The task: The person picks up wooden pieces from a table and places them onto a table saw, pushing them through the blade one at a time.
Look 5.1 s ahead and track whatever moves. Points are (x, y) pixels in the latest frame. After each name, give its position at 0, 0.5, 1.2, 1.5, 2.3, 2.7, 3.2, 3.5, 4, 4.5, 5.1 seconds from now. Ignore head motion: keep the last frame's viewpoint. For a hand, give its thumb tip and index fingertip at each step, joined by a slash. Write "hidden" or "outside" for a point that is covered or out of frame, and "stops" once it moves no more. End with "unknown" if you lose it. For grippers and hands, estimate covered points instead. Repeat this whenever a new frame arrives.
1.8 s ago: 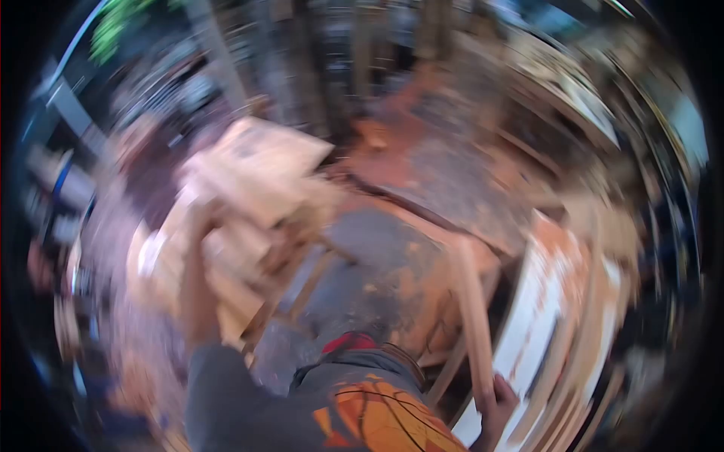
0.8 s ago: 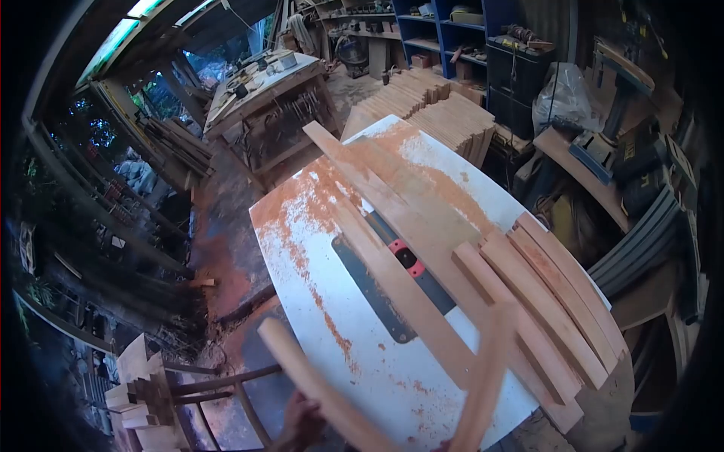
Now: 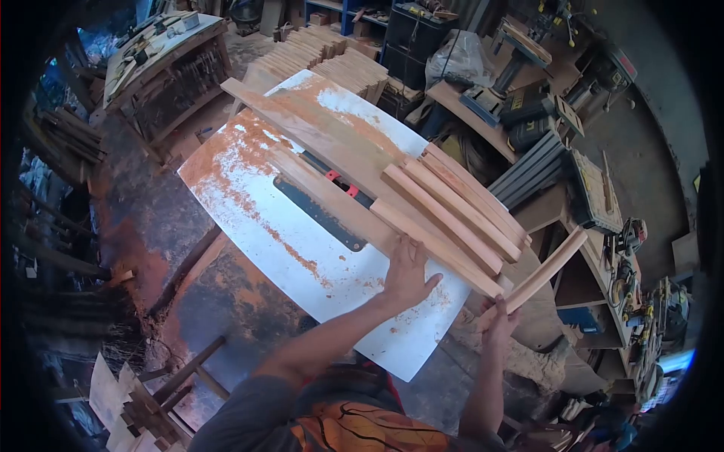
long grooved wooden push stick: (539, 279) (505, 277) (513, 318) (512, 312) (511, 289) (503, 282) (497, 277) (493, 274) (488, 269) (481, 263) (470, 252)
light wooden slat: (437, 247) (429, 246) (407, 231) (406, 229) (403, 229) (391, 221) (385, 216) (381, 211) (375, 204) (366, 197) (358, 189)
left hand: (437, 276)/(421, 244) (447, 268)/(410, 239) (429, 251)/(384, 221) (425, 247)/(381, 218) (416, 241)/(373, 212) (409, 237)/(367, 208) unknown
right hand: (500, 296)/(507, 297) (482, 326)/(488, 322) (530, 370)/(535, 353) (541, 358)/(544, 340) (557, 320)/(552, 307) (554, 315)/(549, 302) (549, 310)/(545, 297) (545, 309)/(541, 295) (537, 304)/(533, 290) (532, 297)/(526, 283) (525, 290)/(518, 276)

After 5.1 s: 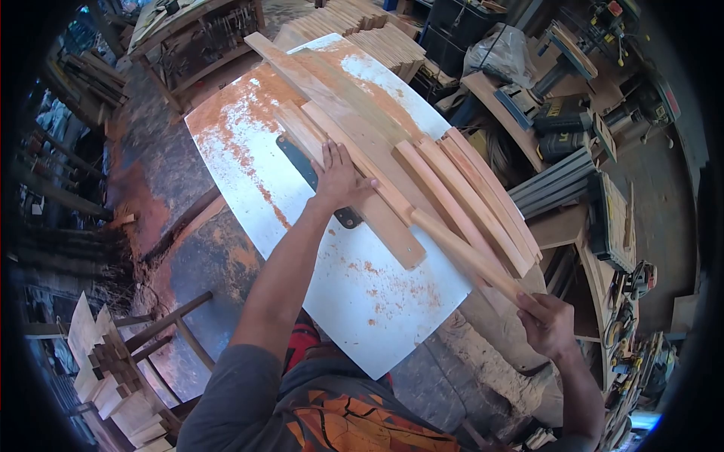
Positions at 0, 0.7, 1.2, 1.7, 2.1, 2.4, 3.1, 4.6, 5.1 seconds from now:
long grooved wooden push stick: (473, 257) (461, 246) (451, 234) (444, 226) (436, 217) (431, 211) (419, 197) (366, 144) (347, 113)
light wooden slat: (360, 159) (350, 150) (343, 142) (336, 135) (331, 130) (327, 127) (318, 114) (288, 87) (286, 86)
right hand: (524, 314)/(521, 297) (513, 303)/(509, 285) (505, 293)/(501, 275) (498, 284)/(493, 266) (492, 277)/(487, 258) (487, 271)/(481, 251) (475, 257)/(468, 236) (417, 202)/(407, 178) (399, 154)/(389, 133)

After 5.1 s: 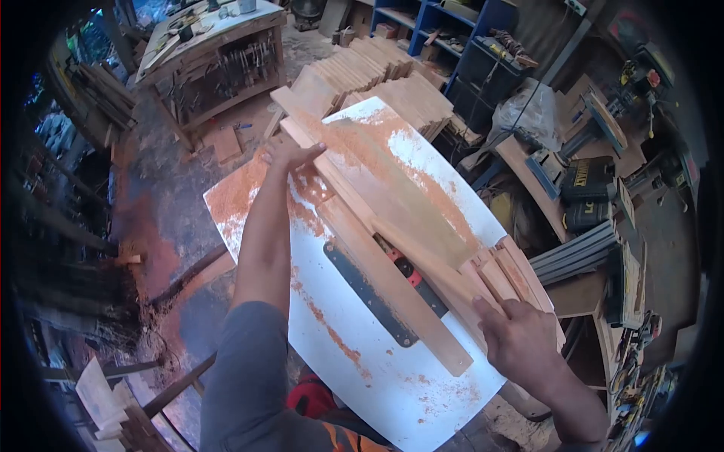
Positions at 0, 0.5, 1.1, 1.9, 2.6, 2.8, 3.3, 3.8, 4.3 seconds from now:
long grooved wooden push stick: (436, 269) (547, 294) (342, 394) (226, 402) (223, 384) (254, 408) (566, 392) (582, 367) (561, 359)
light wooden slat: (329, 173) (324, 142) (78, 373) (116, 443) hidden hidden hidden hidden hidden
pinkish wooden slat: hidden hidden hidden outside hidden hidden (453, 395) (485, 356) (470, 342)
left hand: (320, 144)/(297, 135) (293, 72)/(286, 69) unknown
right hand: (491, 329)/(483, 304) (551, 419)/(572, 392) outside/(433, 415) outside/(296, 423) outside/(299, 427) outside (511, 443)/(528, 424) (539, 406)/(548, 400) (517, 400)/(529, 394)

